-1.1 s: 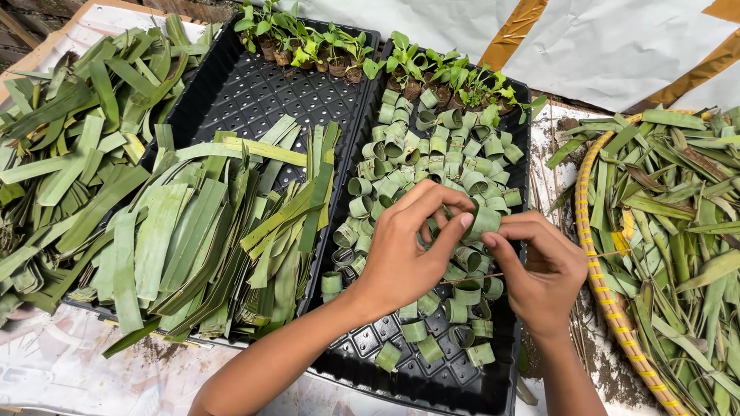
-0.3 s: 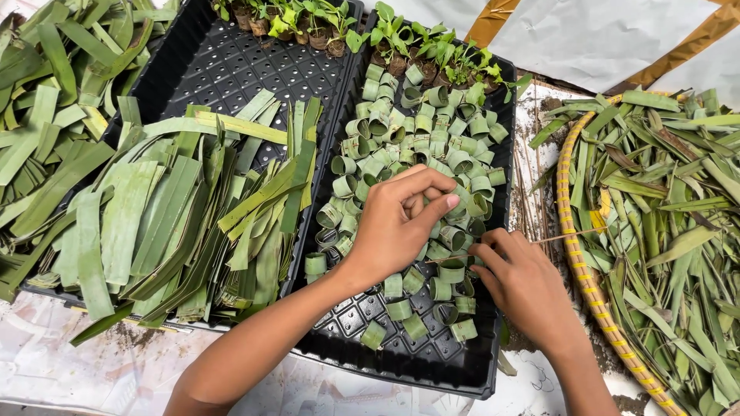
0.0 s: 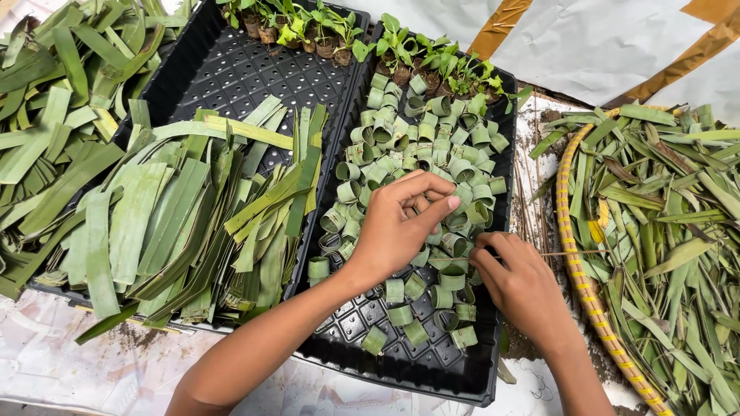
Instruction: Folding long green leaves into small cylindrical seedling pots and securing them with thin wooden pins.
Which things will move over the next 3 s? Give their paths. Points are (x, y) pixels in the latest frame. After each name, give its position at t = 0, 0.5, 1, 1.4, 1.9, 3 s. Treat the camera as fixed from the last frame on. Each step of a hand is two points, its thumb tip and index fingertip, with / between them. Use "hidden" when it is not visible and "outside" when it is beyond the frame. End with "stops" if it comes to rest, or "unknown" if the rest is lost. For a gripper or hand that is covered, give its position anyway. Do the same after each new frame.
rolled green leaf strip: (447, 202) (440, 188) (438, 189) (444, 200) (444, 214) hidden
long thin wooden stick: (552, 254) (554, 275) (550, 266) (548, 280) (541, 273) (534, 278)
left hand: (456, 201)/(459, 195) (443, 183)/(448, 182) (440, 183)/(445, 180) (441, 191)/(444, 196) (436, 206)/(444, 210) (429, 193)/(435, 196)
right hand: (474, 264)/(477, 258) (492, 218)/(467, 192) (461, 200)/(455, 191) (460, 200)/(450, 202) (454, 214)/(443, 223) (461, 199)/(448, 204)

